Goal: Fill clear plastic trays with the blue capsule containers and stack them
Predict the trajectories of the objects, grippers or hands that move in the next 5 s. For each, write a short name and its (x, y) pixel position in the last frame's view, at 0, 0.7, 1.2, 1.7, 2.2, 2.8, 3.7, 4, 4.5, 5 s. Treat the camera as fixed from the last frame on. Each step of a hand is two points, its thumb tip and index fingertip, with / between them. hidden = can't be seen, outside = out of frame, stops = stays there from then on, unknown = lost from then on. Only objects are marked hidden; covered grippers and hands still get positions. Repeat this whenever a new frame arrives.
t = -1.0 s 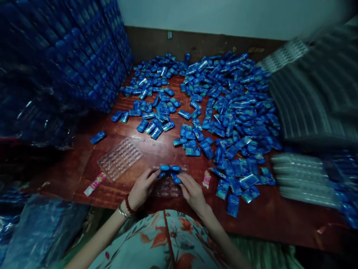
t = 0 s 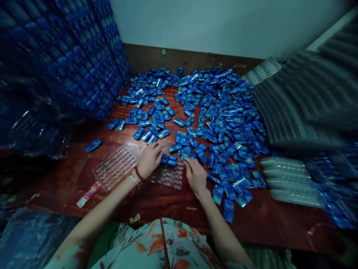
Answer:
blue capsule container: hidden (145, 155) (162, 169) (160, 168) hidden hidden (161, 166) stops
blue capsule container: (185, 152) (182, 176) (169, 170) stops
blue capsule container: hidden hidden hidden hidden hidden hidden (156, 179) (161, 173) (162, 170) hidden
blue capsule container: hidden hidden hidden hidden hidden hidden (178, 175) (171, 171) (172, 170) hidden
left hand: (165, 150)/(166, 147) (146, 156)/(147, 151) (157, 173)/(163, 170) (159, 170)/(161, 160) (174, 160)/(172, 151) (179, 163)/(180, 153) (152, 182)/(155, 175) (153, 177)/(161, 171) (158, 177)/(165, 168) (202, 147)/(200, 142)
right hand: (185, 163)/(184, 157) (185, 178)/(185, 169) (172, 173)/(166, 172) (186, 158)/(187, 158) (210, 195)/(209, 192) (261, 230)/(255, 228) (183, 180)/(179, 173) (177, 175)/(169, 173) (178, 175)/(175, 163) (194, 162)/(194, 154)

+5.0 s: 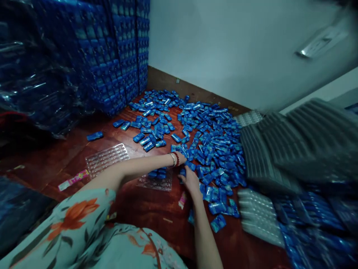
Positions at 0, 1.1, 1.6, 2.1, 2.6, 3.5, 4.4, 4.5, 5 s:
blue capsule container: (182, 172) (157, 179) hidden hidden hidden (156, 180) stops
blue capsule container: hidden hidden hidden (190, 181) (187, 175) (161, 194) (155, 185) stops
left hand: (191, 162)/(191, 158) (146, 184)/(153, 183) (159, 179)/(168, 174) (195, 168)/(196, 167) (185, 167)/(189, 163) (137, 179)/(144, 177) (144, 187)/(151, 184) (144, 187)/(152, 184) (141, 155)/(145, 152)
right hand: (182, 174)/(184, 168) (158, 187)/(152, 185) (188, 178)/(187, 175) (187, 184)/(195, 175) (183, 179)/(188, 172) (165, 195)/(164, 190) (155, 188)/(152, 185) (155, 188)/(152, 184) (193, 192)/(200, 190)

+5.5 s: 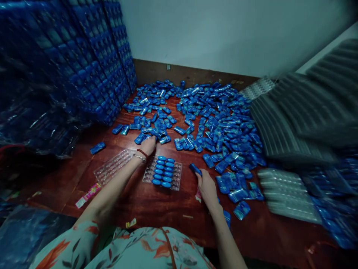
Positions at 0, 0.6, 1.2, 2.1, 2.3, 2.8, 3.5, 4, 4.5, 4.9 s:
blue capsule container: hidden (149, 149) (144, 156) (151, 154) (152, 154) (151, 153) (146, 155) stops
blue capsule container: (196, 170) (178, 162) (181, 162) (177, 161) (177, 159) (175, 159) (169, 160) stops
blue capsule container: hidden hidden hidden hidden hidden hidden (146, 139) (138, 142) (144, 162) (147, 161)
blue capsule container: hidden hidden hidden hidden hidden hidden (176, 145) (183, 150) (174, 170) (173, 168)
left hand: (154, 142)/(156, 140) (150, 151)/(149, 145) (144, 158)/(143, 151) (148, 159)/(152, 158) (152, 158)/(154, 159) (148, 154)/(152, 156) (145, 145)/(148, 140) (141, 146)/(142, 137) (144, 163)/(147, 158) (145, 165)/(150, 164)
right hand: (198, 173)/(197, 172) (187, 164)/(179, 161) (188, 163)/(187, 159) (187, 167)/(178, 161) (185, 166)/(175, 160) (182, 164)/(174, 161) (174, 142)/(169, 141) (183, 153)/(184, 145) (179, 173)/(174, 168) (177, 171)/(171, 172)

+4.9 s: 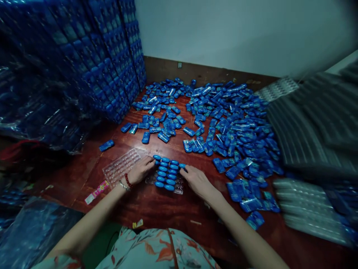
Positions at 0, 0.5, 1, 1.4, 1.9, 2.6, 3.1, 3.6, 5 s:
blue capsule container: (146, 138) (146, 138) (146, 138) (146, 138) (135, 156) (153, 167) (154, 166) hidden (155, 165)
blue capsule container: hidden (164, 137) (164, 137) (175, 147) (196, 166) (182, 175) (181, 174) (183, 172) (183, 172)
blue capsule container: hidden hidden hidden hidden hidden hidden hidden (198, 145) (182, 178)
left hand: (154, 166)/(158, 165) (153, 163)/(154, 166) (151, 165)/(157, 166) (149, 143)/(147, 137) (137, 160)/(140, 151) (147, 170)/(155, 165) (154, 169)/(157, 171) (180, 153)/(180, 150) (138, 172)/(141, 168)
right hand: (186, 174)/(180, 174) (186, 175)/(182, 164) (186, 160)/(182, 155) (159, 137)/(159, 135) (194, 165)/(192, 162) (187, 178)/(182, 172) (183, 176)/(177, 171) (203, 156)/(192, 146) (192, 182)/(181, 175)

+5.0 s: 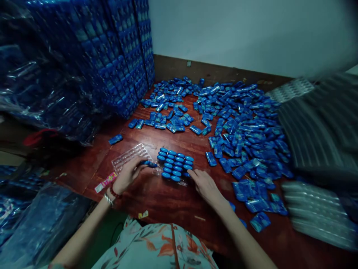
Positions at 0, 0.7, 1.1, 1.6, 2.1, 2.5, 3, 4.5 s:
blue capsule container: (149, 164) (158, 164) (161, 164) stops
blue capsule container: hidden hidden hidden hidden (154, 138) (153, 167) (161, 170) (163, 169)
blue capsule container: (211, 158) (211, 158) (211, 158) (211, 157) (209, 183) (189, 178) (189, 178) (192, 177)
left hand: (146, 165)/(149, 161) (153, 167)/(162, 165) (158, 170)/(167, 166) (176, 127)/(171, 122) (154, 142)/(156, 139) (147, 170)/(151, 165) (160, 176)/(166, 175) (144, 169)/(142, 164)
right hand: (198, 179)/(186, 171) (192, 177)/(184, 172) (191, 176)/(184, 170) (208, 158)/(215, 154) (211, 188)/(209, 181) (196, 183)/(190, 175) (193, 184)/(186, 184) (204, 195)/(199, 187)

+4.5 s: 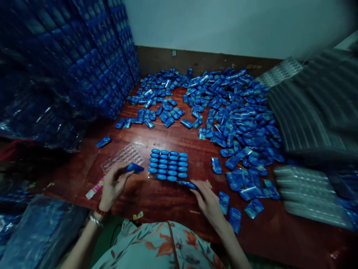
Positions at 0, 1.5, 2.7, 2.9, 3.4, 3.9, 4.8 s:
blue capsule container: (135, 168) (152, 169) hidden hidden hidden hidden hidden
blue capsule container: (187, 185) (183, 172) hidden hidden hidden hidden hidden
left hand: (132, 171)/(129, 166) (151, 174)/(156, 169) (149, 169)/(156, 165) (152, 171)/(157, 167) (141, 160)/(142, 157) (149, 176)/(155, 171) (152, 174)/(158, 173)
right hand: (196, 190)/(191, 182) (187, 172)/(182, 170) (160, 169)/(159, 165) (162, 169)/(160, 165) (165, 170)/(162, 168) (166, 171)/(162, 168) (169, 167)/(165, 161)

